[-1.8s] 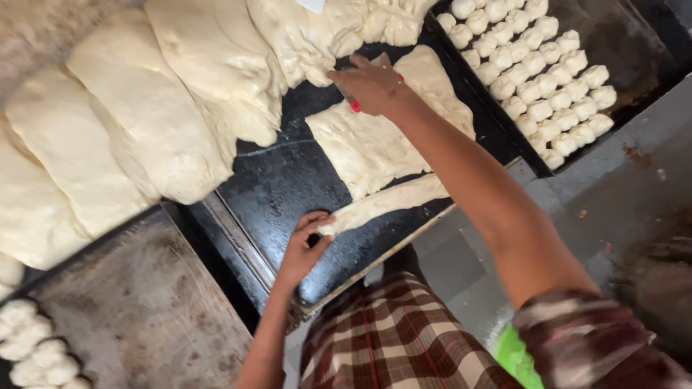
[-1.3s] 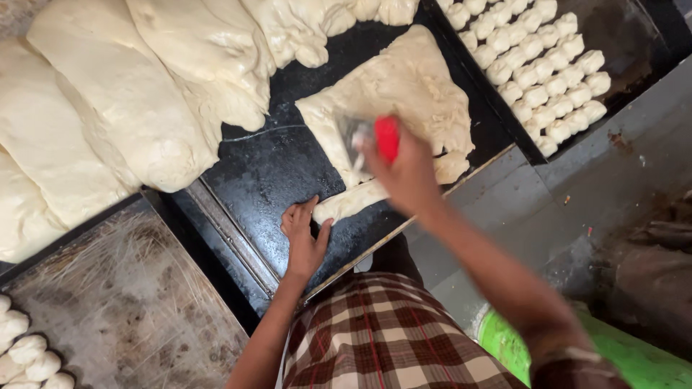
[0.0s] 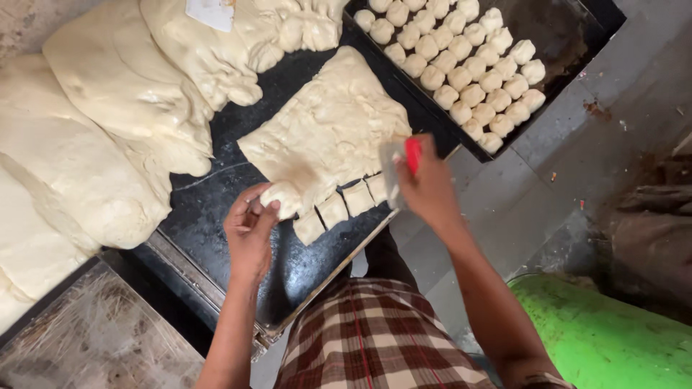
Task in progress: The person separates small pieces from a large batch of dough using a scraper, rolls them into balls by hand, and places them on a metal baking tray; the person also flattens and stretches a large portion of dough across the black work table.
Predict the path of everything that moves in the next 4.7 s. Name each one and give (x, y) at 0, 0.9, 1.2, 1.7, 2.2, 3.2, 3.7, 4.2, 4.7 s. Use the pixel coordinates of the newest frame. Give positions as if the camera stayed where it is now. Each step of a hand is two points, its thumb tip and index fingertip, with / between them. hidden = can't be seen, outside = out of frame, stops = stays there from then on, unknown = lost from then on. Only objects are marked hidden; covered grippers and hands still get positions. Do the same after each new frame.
metal scraper with red handle: (400, 168) (339, 133) stops
small dough piece: (281, 199) (329, 168) (351, 148) (334, 139) (395, 126) outside outside stops
small dough piece: (308, 227) (308, 227) (308, 227) (308, 227) (308, 227) (308, 227) (321, 228) (320, 175) (313, 177)
left hand: (276, 203)/(268, 185) (329, 182)/(331, 152) (352, 181)/(344, 155) (346, 157)/(340, 128) (385, 137)/(381, 113) (351, 174)/(328, 136) (333, 227)/(316, 227) (322, 183)/(323, 156) (306, 180)/(301, 171)
right hand: (402, 162)/(415, 148) (346, 180)/(336, 170) (360, 164)/(344, 130) (381, 182)/(380, 136) (413, 148)/(400, 138) outside (371, 106)/(362, 100) (342, 204)/(324, 179) (318, 211)/(320, 197)

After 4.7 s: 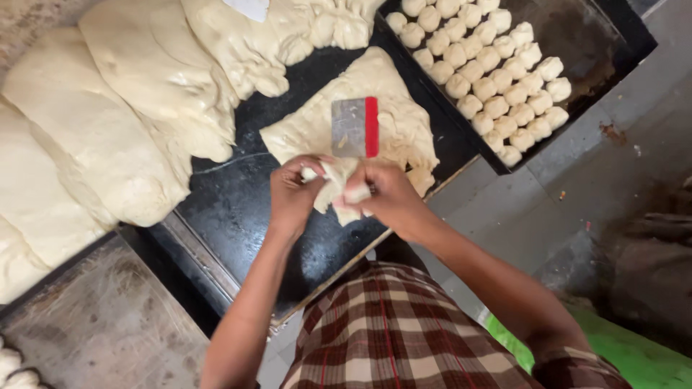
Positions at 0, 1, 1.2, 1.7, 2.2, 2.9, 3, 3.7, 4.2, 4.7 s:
small dough piece: (337, 178) (406, 151) (434, 112) outside outside stops
small dough piece: (347, 214) (347, 214) (347, 214) (352, 222) (320, 179) (340, 183) (338, 195) (369, 183) (399, 147) outside
left hand: (328, 179)/(324, 170) (405, 162)/(428, 130) (442, 128)/(413, 79) (367, 239)/(369, 214) (317, 180)/(304, 171) (329, 195)/(339, 173) (339, 195)/(352, 175) (360, 191)/(363, 180) (411, 162)/(433, 120) (398, 204)/(398, 181)
right hand: (339, 212)/(342, 198) (409, 154)/(399, 123) (440, 140)/(446, 105) outside (374, 176)/(358, 161) (350, 212)/(342, 197) (355, 194)/(348, 180) (374, 186)/(371, 164) (416, 142)/(414, 105) outside

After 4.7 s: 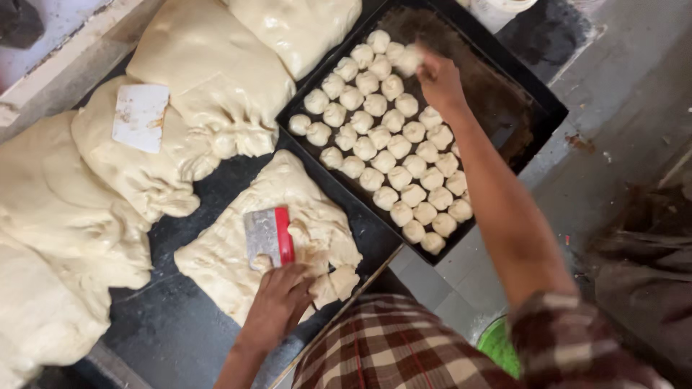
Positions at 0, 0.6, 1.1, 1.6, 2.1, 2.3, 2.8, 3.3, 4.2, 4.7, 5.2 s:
small dough piece: (410, 59) (402, 74) stops
small dough piece: (304, 309) (302, 261) (239, 297) (210, 269) (272, 283) (311, 258) (473, 74) (415, 98) stops
small dough piece: (323, 291) (323, 291) (323, 291) (323, 291) (323, 291) (323, 291) (323, 291) (319, 271) (248, 290) (278, 274) (333, 244)
left hand: (315, 298)/(313, 275) (301, 280)/(301, 260) (235, 308)/(241, 277) (225, 286)/(212, 260) (266, 290)/(278, 261) (301, 276)/(318, 248) (359, 255)/(347, 216) (309, 267)/(309, 262) (242, 287)/(234, 279) (267, 283)/(263, 260) (339, 253)/(342, 228)
right hand: (433, 52)/(434, 30) (297, 269)/(275, 252) (246, 309)/(222, 293) (253, 351)/(247, 319) (277, 314)/(271, 302) (313, 264)/(312, 233) (453, 100)/(451, 84) (348, 222)/(332, 200) (243, 338)/(242, 318) (279, 317)/(270, 308) (340, 255)/(339, 219)

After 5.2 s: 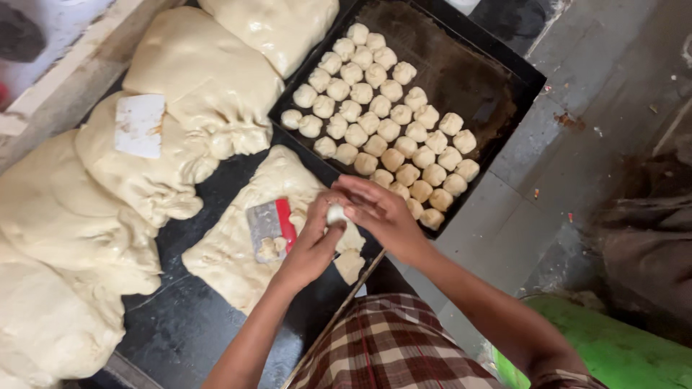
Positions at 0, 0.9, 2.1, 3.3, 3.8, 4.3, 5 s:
small dough piece: (337, 214) (423, 74) stops
small dough piece: (349, 265) (349, 258) (257, 279) (333, 206) (269, 198) (341, 215) (379, 192)
left hand: (344, 219)/(343, 192) (314, 263)/(303, 238) (260, 280)/(253, 269) (326, 210)/(315, 187) (267, 201)/(258, 183) (336, 225)/(342, 192) (387, 198)/(398, 167)
right hand: (345, 217)/(338, 180) (344, 266)/(349, 252) (251, 304)/(251, 295) (342, 222)/(334, 209) (324, 264)/(313, 253) (335, 201)/(328, 174) (391, 196)/(382, 165)

